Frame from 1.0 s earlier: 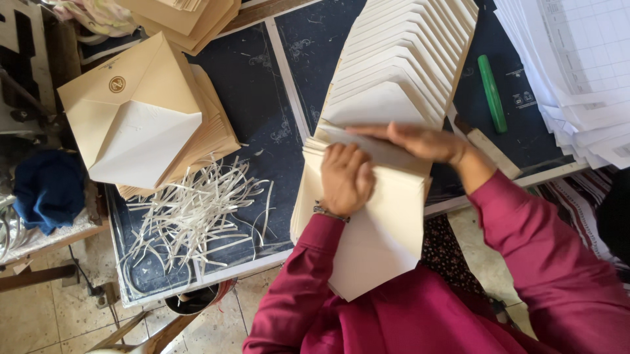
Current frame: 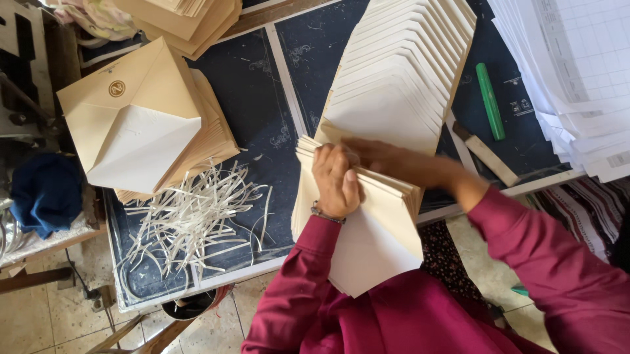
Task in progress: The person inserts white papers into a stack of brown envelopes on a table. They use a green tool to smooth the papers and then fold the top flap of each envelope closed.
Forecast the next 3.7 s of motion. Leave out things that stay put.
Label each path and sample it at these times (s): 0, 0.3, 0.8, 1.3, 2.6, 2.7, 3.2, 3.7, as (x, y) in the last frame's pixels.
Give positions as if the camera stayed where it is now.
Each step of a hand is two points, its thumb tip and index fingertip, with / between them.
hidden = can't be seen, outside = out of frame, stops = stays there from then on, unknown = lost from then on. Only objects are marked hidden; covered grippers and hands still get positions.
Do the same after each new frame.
stack of brown envelopes with white liners: (360, 216) (367, 211) (368, 210) (363, 203) (368, 196) (368, 197) (371, 185) (371, 185)
brown envelope with white liner: (379, 116) (379, 116) (380, 116) (377, 142) hidden hidden hidden hidden
brown envelope with white liner: hidden hidden hidden hidden (384, 102) (382, 98) (386, 119) hidden
brown envelope with white liner: hidden hidden hidden hidden hidden hidden (384, 82) (382, 101)
left hand: (350, 179)/(357, 177) (387, 156)/(380, 152) (396, 157)/(383, 153) (360, 155)/(365, 155) (398, 136)/(384, 129) (400, 138)/(386, 126) (385, 126)/(381, 127) (390, 125)/(382, 128)
right hand: (366, 176)/(338, 152) (391, 115)/(385, 105) (389, 111)/(401, 94) (369, 173)/(349, 150) (393, 96)/(408, 82) (387, 100)/(397, 90) (393, 111)/(374, 108) (398, 76)/(391, 78)

